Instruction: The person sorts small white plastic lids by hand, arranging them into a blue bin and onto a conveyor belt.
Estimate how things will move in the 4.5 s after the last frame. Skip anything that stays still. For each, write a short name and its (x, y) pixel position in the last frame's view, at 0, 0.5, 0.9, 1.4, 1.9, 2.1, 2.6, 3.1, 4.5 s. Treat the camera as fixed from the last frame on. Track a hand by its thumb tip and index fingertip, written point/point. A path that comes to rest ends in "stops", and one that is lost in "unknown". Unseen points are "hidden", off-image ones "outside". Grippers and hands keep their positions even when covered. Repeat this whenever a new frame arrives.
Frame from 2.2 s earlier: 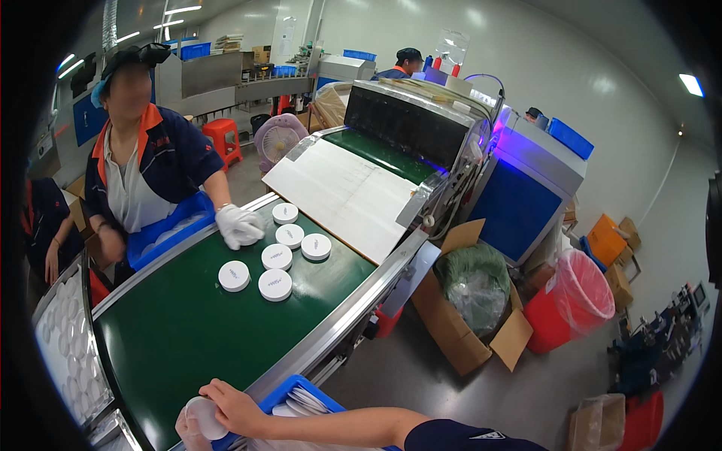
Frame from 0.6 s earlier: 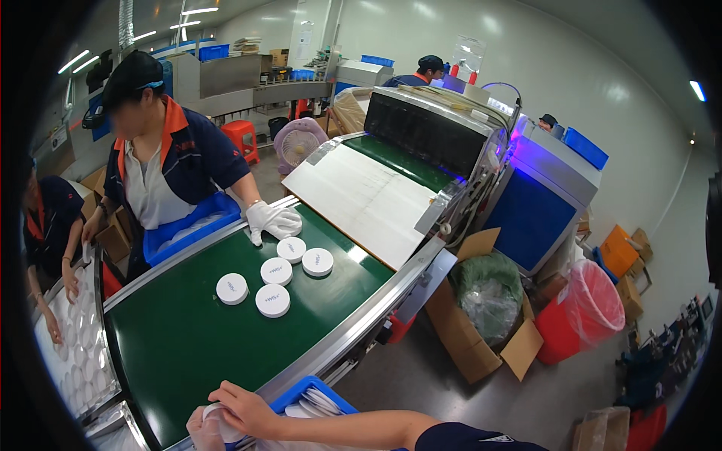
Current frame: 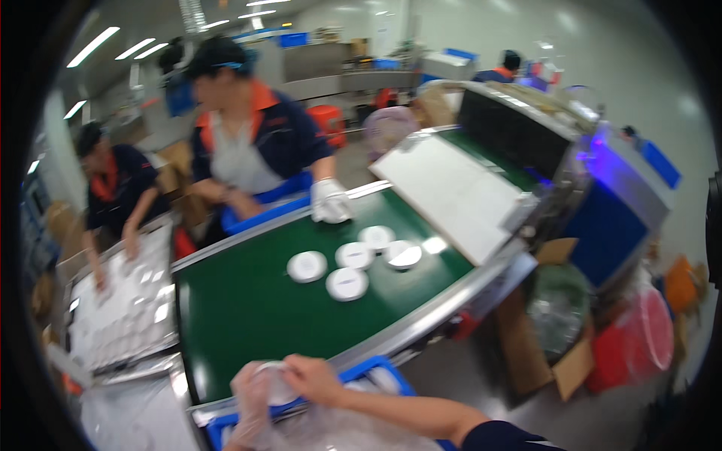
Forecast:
white plastic lid: (276, 382) (278, 375) (164, 403) hidden hidden hidden hidden hidden hidden
white plastic lid: (306, 266) (306, 266) (306, 266) (306, 266) (306, 266) (286, 280) (239, 365) (250, 376) (265, 400)
left hand: (267, 373)/(269, 368) (291, 399)/(290, 388) (169, 398)/(167, 399) (155, 435)/(144, 431) (287, 302)/(266, 271) (297, 294)/(277, 269) (235, 364)/(230, 350) (250, 382)/(244, 356) (274, 389)/(278, 379)
right hand: (284, 372)/(286, 369) (288, 369)/(293, 371) outside/(301, 441) outside/(310, 450) outside outside (295, 419)/(294, 414) (303, 450)/(304, 446) (286, 382)/(284, 371)

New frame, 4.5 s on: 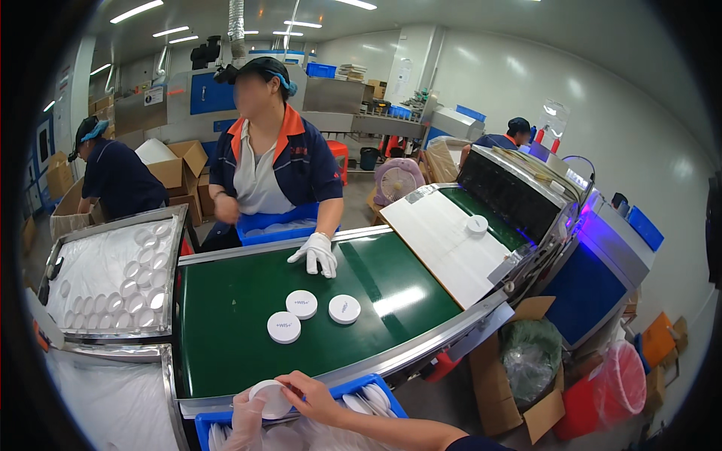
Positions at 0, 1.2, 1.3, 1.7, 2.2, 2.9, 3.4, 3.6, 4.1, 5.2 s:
white plastic lid: (270, 399) (268, 413) (272, 414) (269, 399) (130, 411) (111, 435) stops
white plastic lid: (283, 327) (283, 327) (283, 327) (283, 327) (283, 327) (246, 331) (245, 342) (247, 360) (252, 372) (260, 380)
thin white liner disc: (271, 398) (284, 407) (286, 407) hidden hidden hidden hidden hidden hidden hidden
left hand: (267, 395)/(271, 386) (276, 399)/(277, 392) (283, 398)/(280, 391) (310, 400)/(306, 395) (138, 407)/(133, 403) (255, 353)/(230, 320) (251, 358)/(221, 337) (244, 375)/(230, 354) (237, 387)/(236, 360) (225, 379)/(246, 371)
right hand: (282, 389)/(281, 379) (293, 396)/(289, 388) (295, 396)/(291, 388) (304, 372)/(302, 375) outside outside outside outside outside (263, 378)/(267, 376)

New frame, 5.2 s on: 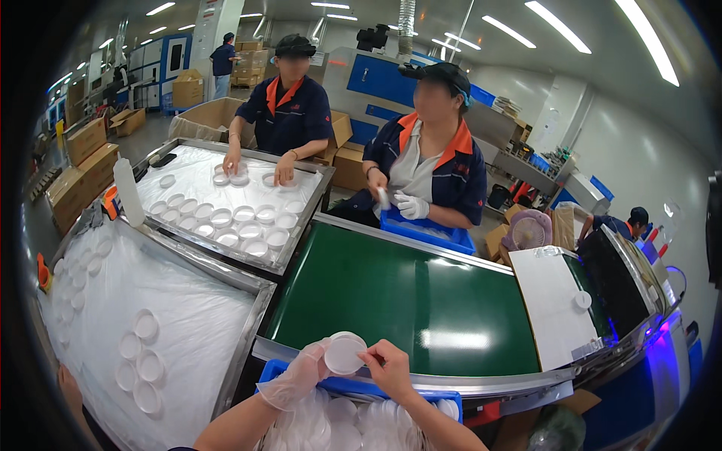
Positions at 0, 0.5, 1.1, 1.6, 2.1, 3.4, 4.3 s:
white plastic lid: (344, 353) (352, 363) (348, 357) (338, 359) (338, 369) (355, 355) (349, 357)
thin white liner disc: (346, 354) (353, 363) (352, 355) (341, 358) (338, 368) hidden hidden
left hand: (327, 340)/(349, 341) (348, 351)/(359, 350) (349, 357)/(356, 345) (337, 353)/(345, 344) (342, 360)/(338, 355) (363, 376)/(364, 354) (357, 371)/(356, 361)
right hand: (362, 355)/(366, 354) (354, 363)/(358, 361) (355, 359)/(365, 348) (355, 359)/(357, 337) (354, 366)/(354, 357) (365, 351)/(367, 352) (355, 351)/(359, 351)

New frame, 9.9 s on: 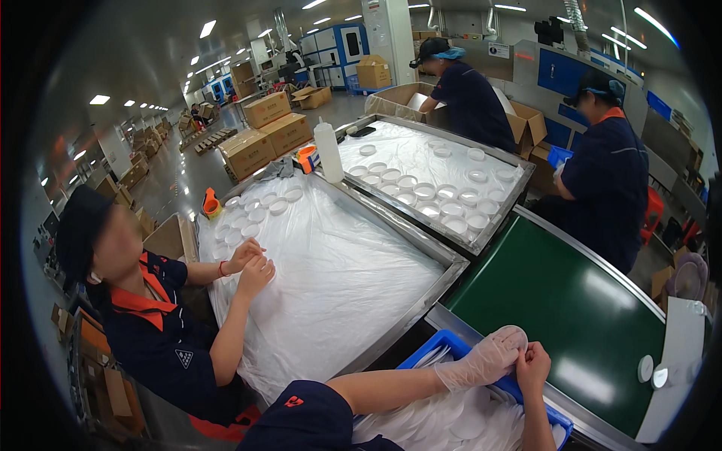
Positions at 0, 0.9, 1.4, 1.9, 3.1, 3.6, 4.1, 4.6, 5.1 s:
white plastic lid: (510, 342) (509, 342) (510, 341) (509, 342) (511, 340) (512, 341) (514, 338) (507, 340) (420, 259)

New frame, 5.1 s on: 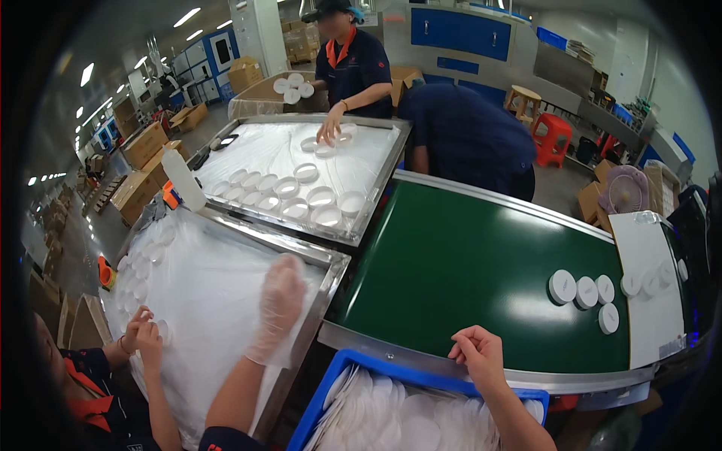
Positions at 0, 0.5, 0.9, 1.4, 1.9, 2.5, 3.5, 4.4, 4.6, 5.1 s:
white plastic lid: (289, 274) (403, 375) (389, 399) outside (304, 416) (256, 393) (256, 393) hidden hidden hidden
white plastic lid: (562, 286) (562, 286) (562, 286) (562, 286) (562, 286) (562, 286) (519, 402) (235, 368) stops
white plastic lid: (585, 292) (585, 292) (585, 292) (585, 292) (585, 292) (585, 292) (585, 292) (585, 292) (554, 289) (592, 372)
left hand: (298, 280)/(295, 274) (386, 375)/(391, 374) outside (284, 434)/(327, 401) (261, 401)/(284, 382) (450, 292)/(448, 252) (477, 369)/(473, 357) (392, 294)/(377, 257) (518, 298)/(523, 254) (504, 310)/(507, 322)
right hand: (456, 337)/(456, 346) (435, 329)/(448, 319) (313, 362)/(321, 338) (468, 410)/(474, 397) (414, 437)/(414, 421) (484, 388)/(485, 381) (499, 384)/(502, 375) (411, 415)/(412, 405) (411, 417)/(411, 410) (519, 343)/(525, 350)

